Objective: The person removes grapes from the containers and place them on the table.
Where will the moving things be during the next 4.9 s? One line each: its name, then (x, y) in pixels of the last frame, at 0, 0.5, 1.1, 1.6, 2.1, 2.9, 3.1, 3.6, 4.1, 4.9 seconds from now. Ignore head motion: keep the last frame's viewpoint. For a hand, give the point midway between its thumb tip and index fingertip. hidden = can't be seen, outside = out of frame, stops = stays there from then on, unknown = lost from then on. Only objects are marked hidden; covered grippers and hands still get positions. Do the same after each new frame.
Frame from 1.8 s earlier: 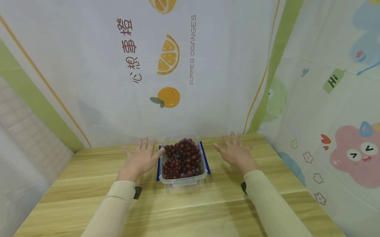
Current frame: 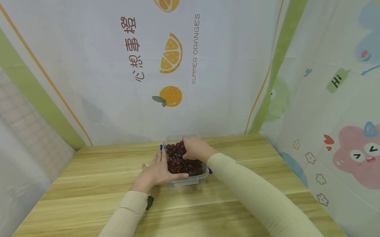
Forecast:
bunch of red grapes: (190, 157) (190, 156) (189, 156) (188, 154) (188, 151) (189, 143) (191, 139) (199, 131) (210, 130) (215, 138)
right hand: (180, 150) (181, 151) (180, 150) (180, 147) (179, 143) (178, 133) (180, 129) (190, 119) (201, 117) (208, 124)

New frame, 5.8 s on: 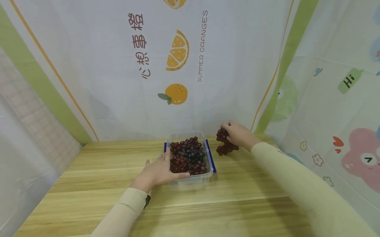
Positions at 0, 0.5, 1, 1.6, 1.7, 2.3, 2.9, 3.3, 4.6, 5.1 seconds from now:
right hand: (221, 132) (221, 138) (218, 147) (221, 148) (221, 149) (218, 145) (206, 140) (191, 145) (173, 174) (174, 172)

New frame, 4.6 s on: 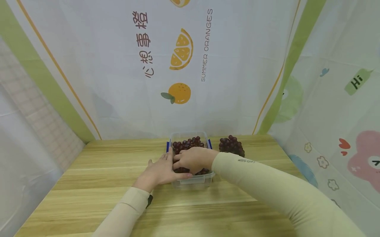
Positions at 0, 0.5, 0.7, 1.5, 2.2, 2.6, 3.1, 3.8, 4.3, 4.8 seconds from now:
bunch of red grapes: (185, 169) (184, 169) (184, 168) (187, 167) (191, 163) (193, 158) (194, 152) (197, 142) (199, 134) (204, 127)
right hand: (176, 174) (177, 172) (179, 170) (183, 168) (185, 159) (186, 152) (187, 145) (190, 135) (194, 126) (200, 117)

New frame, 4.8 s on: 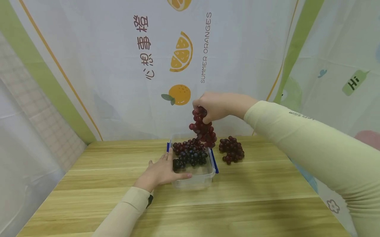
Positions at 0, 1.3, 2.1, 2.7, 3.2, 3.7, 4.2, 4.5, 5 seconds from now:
bunch of red grapes: (203, 127) (235, 112) (255, 119) (265, 127) (268, 138) (271, 145) (269, 147) (269, 151) (268, 151)
right hand: (200, 118) (234, 100) (254, 109) (265, 118) (269, 130) (270, 136) (266, 141) (264, 141) (265, 151)

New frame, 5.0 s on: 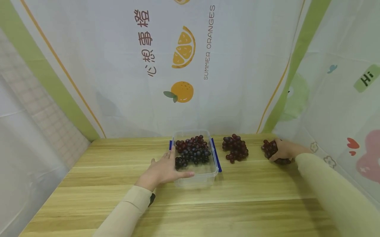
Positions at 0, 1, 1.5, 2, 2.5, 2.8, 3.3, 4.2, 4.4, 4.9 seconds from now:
right hand: (271, 150) (269, 142) (266, 139) unknown

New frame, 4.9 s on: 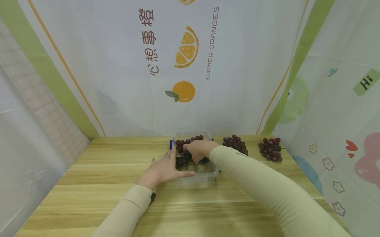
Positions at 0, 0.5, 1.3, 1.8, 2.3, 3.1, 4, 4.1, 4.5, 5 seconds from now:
bunch of dark purple grapes: (191, 159) (191, 161) (192, 165) (192, 164) (192, 164) (192, 161) (194, 155) (194, 154) (195, 150) (198, 145)
right hand: (186, 156) (186, 159) (188, 165) (187, 163) (186, 164) (183, 160) (183, 151) (184, 150) (184, 146) (189, 140)

